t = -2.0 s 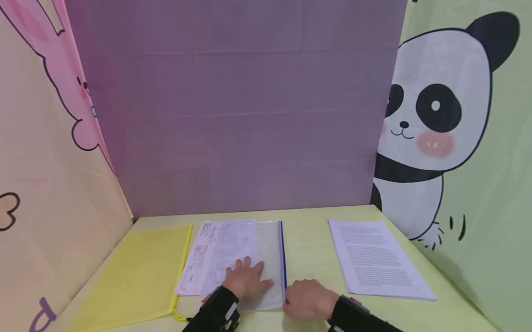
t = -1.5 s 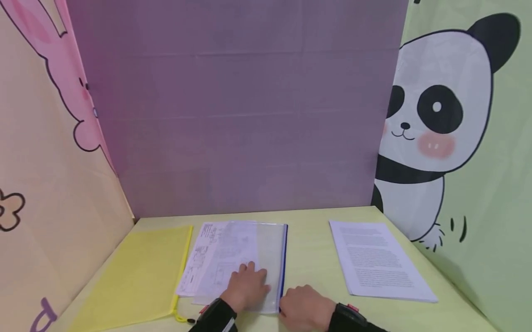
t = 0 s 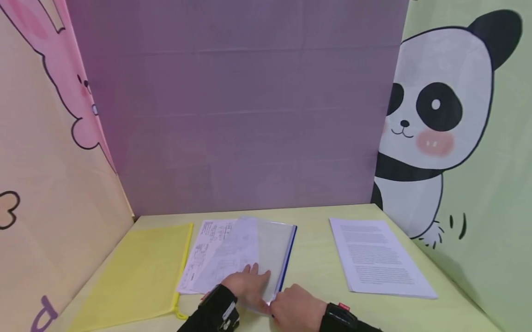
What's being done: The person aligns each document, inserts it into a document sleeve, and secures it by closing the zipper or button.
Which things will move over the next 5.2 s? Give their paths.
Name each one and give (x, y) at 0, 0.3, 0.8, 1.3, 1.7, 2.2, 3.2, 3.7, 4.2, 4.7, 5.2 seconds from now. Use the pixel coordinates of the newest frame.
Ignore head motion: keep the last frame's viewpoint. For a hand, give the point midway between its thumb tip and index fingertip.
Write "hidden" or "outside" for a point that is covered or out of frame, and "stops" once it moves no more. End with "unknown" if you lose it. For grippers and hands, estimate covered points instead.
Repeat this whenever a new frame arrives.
right hand: (280, 322) (278, 319) (281, 306) (282, 305) (283, 299) (283, 297) (285, 291) (286, 290) (288, 285) (290, 283) (287, 291)

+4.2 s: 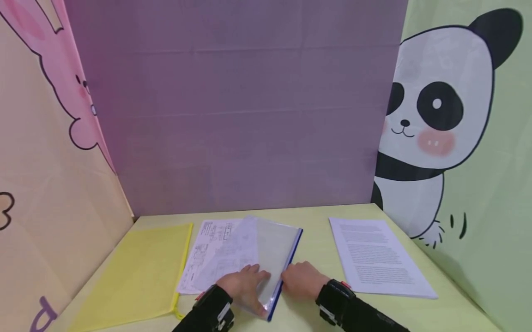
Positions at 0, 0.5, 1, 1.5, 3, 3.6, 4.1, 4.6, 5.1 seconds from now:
right hand: (288, 285) (289, 283) (287, 291) (283, 298) (294, 286) (295, 285) (298, 282) (300, 280) (304, 279)

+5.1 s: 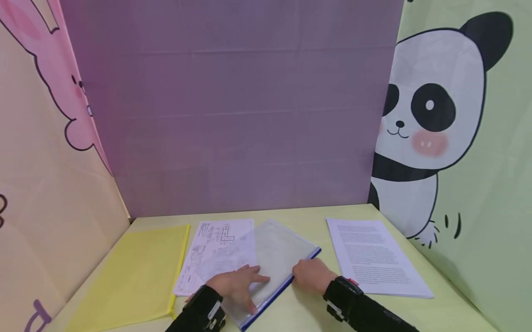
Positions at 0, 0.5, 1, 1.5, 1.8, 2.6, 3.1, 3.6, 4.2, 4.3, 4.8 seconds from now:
right hand: (301, 280) (303, 278) (305, 276) (307, 274) (308, 273) (310, 271) (312, 269) (314, 266) (318, 263) (318, 263) (322, 260)

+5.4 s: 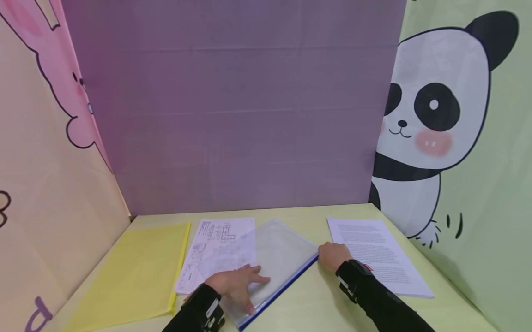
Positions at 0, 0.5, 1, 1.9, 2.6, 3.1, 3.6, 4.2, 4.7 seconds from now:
left hand: (263, 296) (264, 297) (263, 296) (265, 296) (263, 295) (263, 290) (262, 285) stops
right hand: (328, 257) (328, 256) (328, 255) (301, 262) (274, 294) (280, 295) (294, 286) (297, 279) (283, 288)

